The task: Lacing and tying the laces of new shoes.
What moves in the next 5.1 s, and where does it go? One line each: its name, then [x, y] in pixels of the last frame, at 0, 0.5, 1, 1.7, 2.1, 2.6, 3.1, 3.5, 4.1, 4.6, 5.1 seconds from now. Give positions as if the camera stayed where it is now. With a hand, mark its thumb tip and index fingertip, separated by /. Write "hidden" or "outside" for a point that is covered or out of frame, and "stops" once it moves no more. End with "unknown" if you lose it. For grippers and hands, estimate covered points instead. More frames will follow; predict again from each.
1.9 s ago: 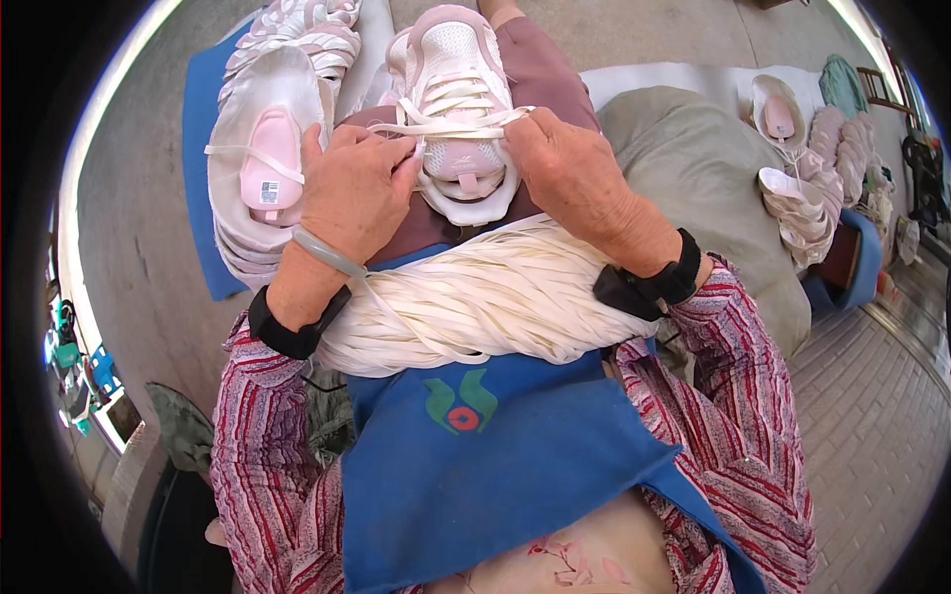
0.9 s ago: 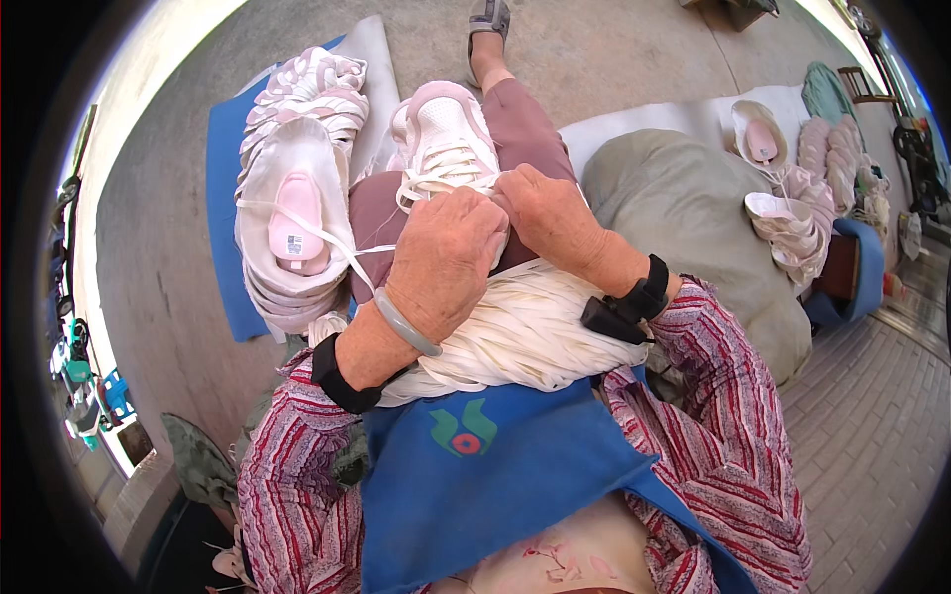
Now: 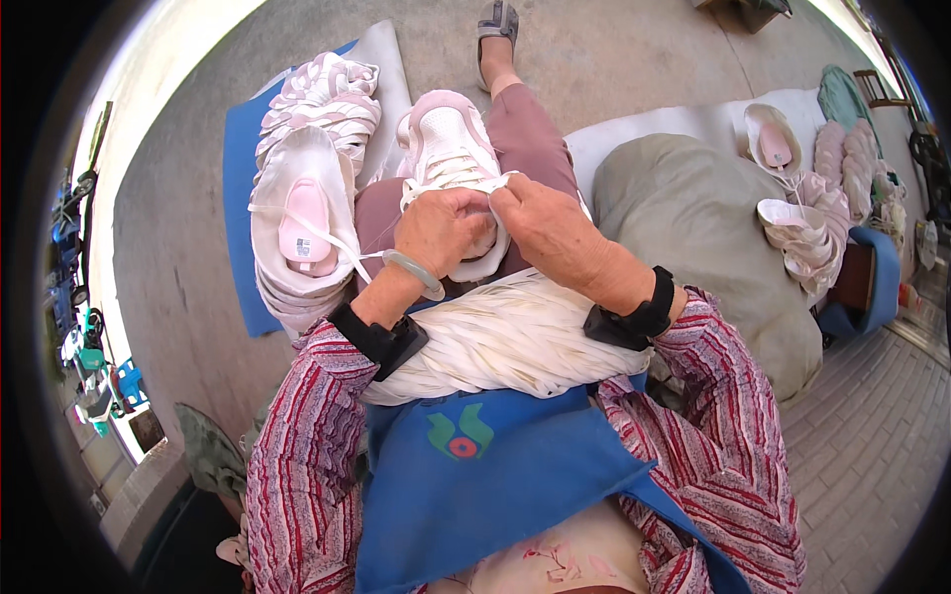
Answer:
white and pink shoe upper: [450, 166] [453, 164] [455, 165] [456, 168] [452, 171] [445, 172] [439, 172] [436, 174] [424, 178] [415, 178] [416, 180]
white shoelace: [458, 175] [464, 175] [466, 174] [467, 176] [462, 180] [450, 176] [444, 179] [442, 183] [427, 190] [459, 175] [421, 192]
left hand: [487, 221]/[484, 210] [490, 217]/[489, 209] [493, 215]/[490, 208] [489, 222]/[478, 212] [481, 222]/[469, 214] [472, 221]/[464, 216] [467, 226]/[462, 219] [462, 217]/[452, 223] [430, 208]/[434, 223] [432, 213]/[431, 227] [408, 216]/[408, 230]
right hand: [505, 217]/[503, 206] [520, 207]/[523, 202] [520, 208]/[525, 202] [518, 202]/[523, 199] [509, 207]/[514, 201] [496, 218]/[496, 203] [478, 230]/[485, 220] [488, 201]/[492, 197] [470, 217]/[474, 210] [507, 172]/[493, 181] [464, 223]/[466, 213]

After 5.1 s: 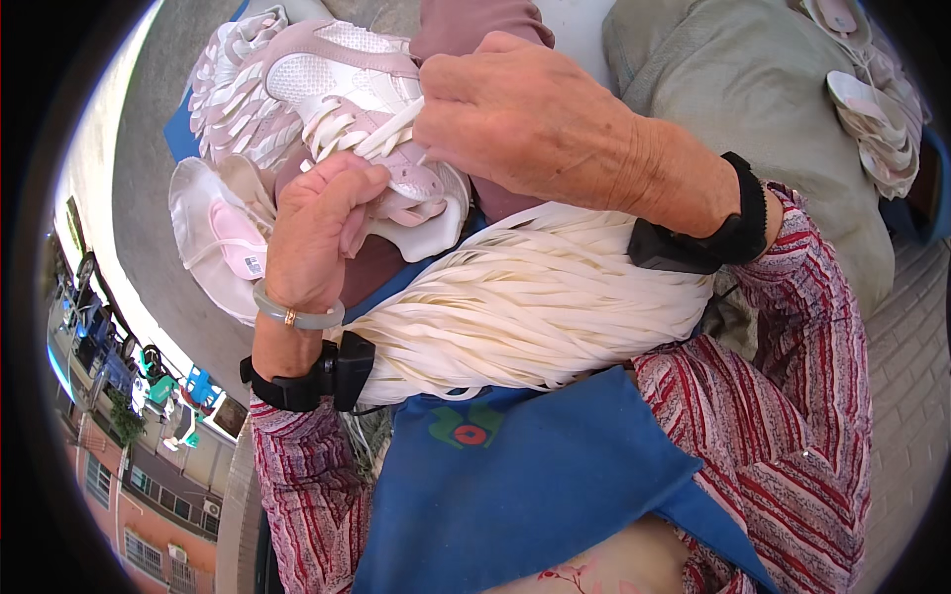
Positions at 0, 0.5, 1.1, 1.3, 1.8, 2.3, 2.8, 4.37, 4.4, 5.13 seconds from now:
white and pink shoe upper: [364, 119] [351, 132] [337, 129] [337, 123] [361, 105] [367, 109] [376, 105] [386, 106] [386, 106] [398, 98]
white shoelace: [374, 134] [358, 161] [325, 164] [317, 168] [342, 136] [344, 143] [320, 129] [320, 157] stops
white bundling string: [247, 245] [247, 245] [247, 245] [247, 245] [247, 245] [247, 245] [247, 245] [293, 229] [293, 230] [319, 218]
left hand: [375, 168]/[382, 186] [366, 186]/[354, 209] [370, 184]/[378, 199] [367, 194]/[376, 197] [420, 161]/[421, 163] [353, 166]/[349, 164] [327, 63]/[337, 75] [381, 213]/[386, 220] [382, 214]/[387, 220] [258, 248]/[239, 245]
right hand: [454, 153]/[454, 138] [438, 175]/[438, 163] [420, 201]/[413, 186] [429, 198]/[413, 186] [459, 161]/[443, 154] [461, 150]/[452, 89] [444, 101]/[445, 50] unknown

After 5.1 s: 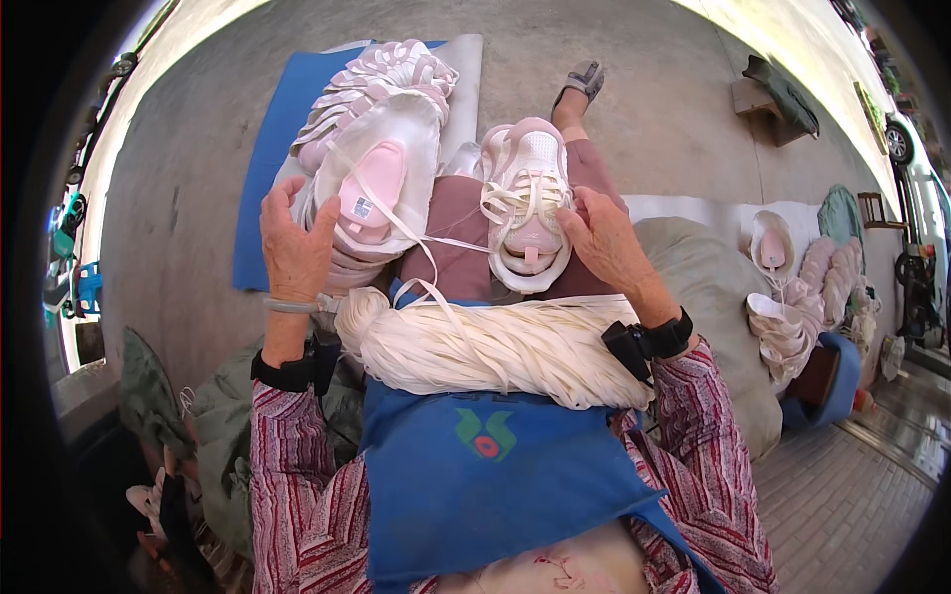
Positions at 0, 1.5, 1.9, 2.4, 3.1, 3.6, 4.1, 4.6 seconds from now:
white and pink shoe upper: [377, 175] [517, 190] [434, 189] [446, 179] [519, 206] [513, 205] [494, 207] [524, 210]
white bundling string: [404, 230] [340, 235] [274, 330] [460, 243] stops
left hand: [343, 207]/[323, 190] [350, 281]/[353, 268] [236, 318]/[228, 315] [331, 206]/[333, 199] [314, 229]/[290, 212] [488, 147]/[469, 154] [471, 150]/[453, 182] [493, 156]/[503, 186]
right hand: [567, 210]/[574, 206] [479, 188]/[471, 178] [438, 126]/[432, 133] [407, 151]/[409, 146] [516, 198]/[535, 169] [512, 203]/[541, 183] [498, 245]/[525, 207] [515, 278]/[527, 236]

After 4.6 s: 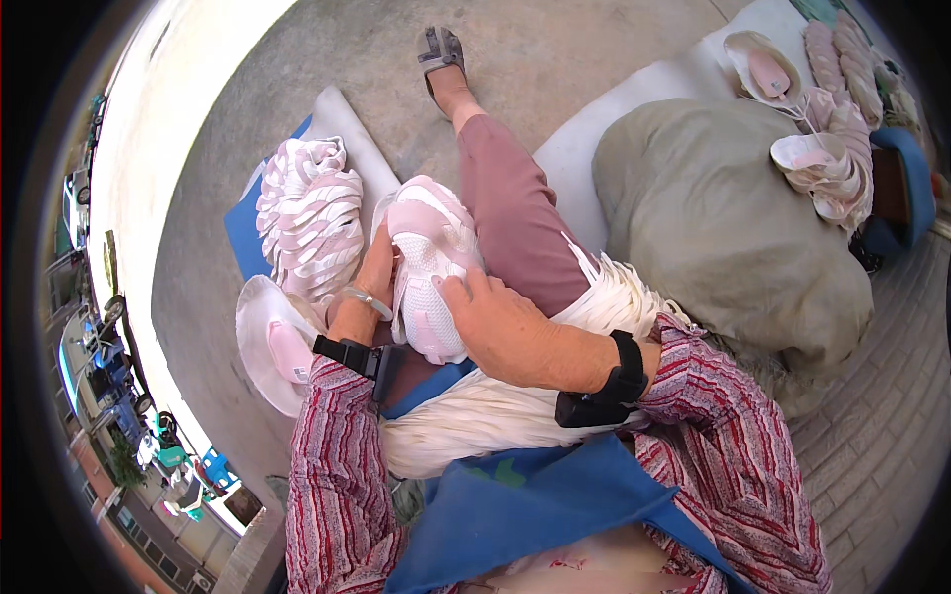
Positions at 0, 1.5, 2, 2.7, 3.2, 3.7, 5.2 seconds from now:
bundle of white shoelaces: [498, 413] [498, 413] [498, 413] [498, 413] [456, 441] [346, 499] [496, 416]
left hand: [390, 209]/[427, 218] [459, 333]/[439, 270] [424, 391]/[419, 362] [369, 432]/[371, 426] [375, 446]/[416, 425] [317, 567]/[283, 543] [516, 435]/[496, 374]
right hand: [470, 330]/[456, 283] [510, 341]/[507, 332] [523, 375]/[534, 368] [513, 374]/[502, 344] [477, 495]/[439, 467] [426, 508]/[351, 494] [562, 339]/[556, 330]

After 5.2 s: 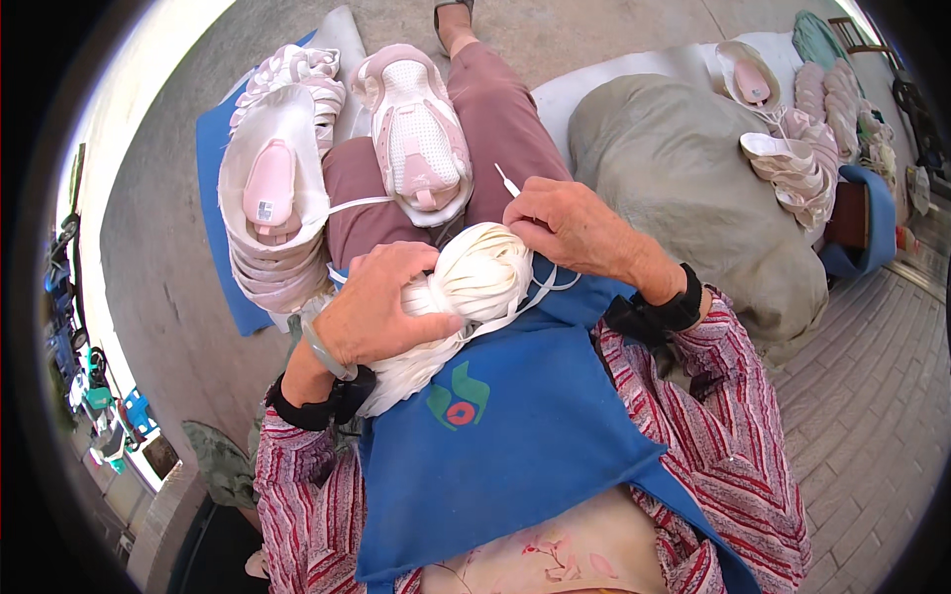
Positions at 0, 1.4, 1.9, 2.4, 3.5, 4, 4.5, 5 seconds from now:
bundle of white shoelaces: [431, 315] [436, 308] [433, 307] [473, 306] [413, 313] stops
white shoelace: [526, 255] [701, 152] [763, 224] [851, 65] [445, 206] [446, 209] [474, 192] [407, 210]
left hand: [452, 331]/[440, 260] [488, 321]/[468, 252] [468, 308]/[450, 253] [578, 325]/[571, 265] [135, 294]/[138, 269] [340, 181]/[354, 171] [323, 176]/[331, 164] [94, 359]/[92, 335]
right hand: [518, 227]/[513, 221] [834, 80]/[829, 73] [927, 202]/[930, 201] [869, 50]/[857, 30] [578, 134]/[570, 119] [448, 130]/[437, 127] [545, 123]/[543, 110] [503, 191]/[503, 185]

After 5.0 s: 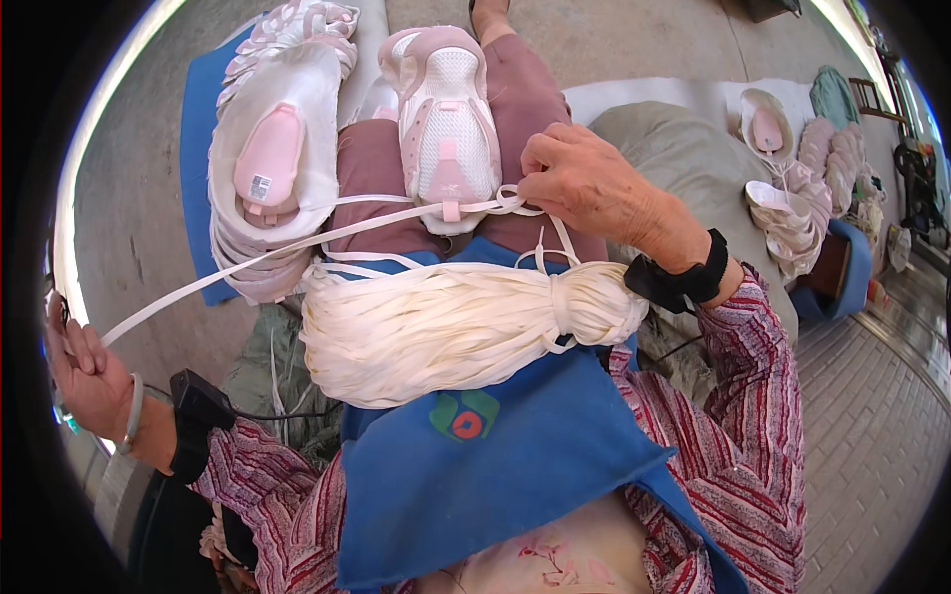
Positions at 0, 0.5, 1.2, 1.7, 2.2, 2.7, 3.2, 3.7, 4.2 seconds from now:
white shoelace: [446, 209] [507, 203] [516, 206] [519, 209] stops
right hand: [536, 203]/[537, 197] [524, 122]/[529, 118] [508, 143]/[508, 133] [477, 116]/[479, 109] [470, 119]/[472, 111] [469, 118]/[469, 110] [460, 111]/[458, 105] [456, 114]/[445, 102] [452, 115]/[465, 113]

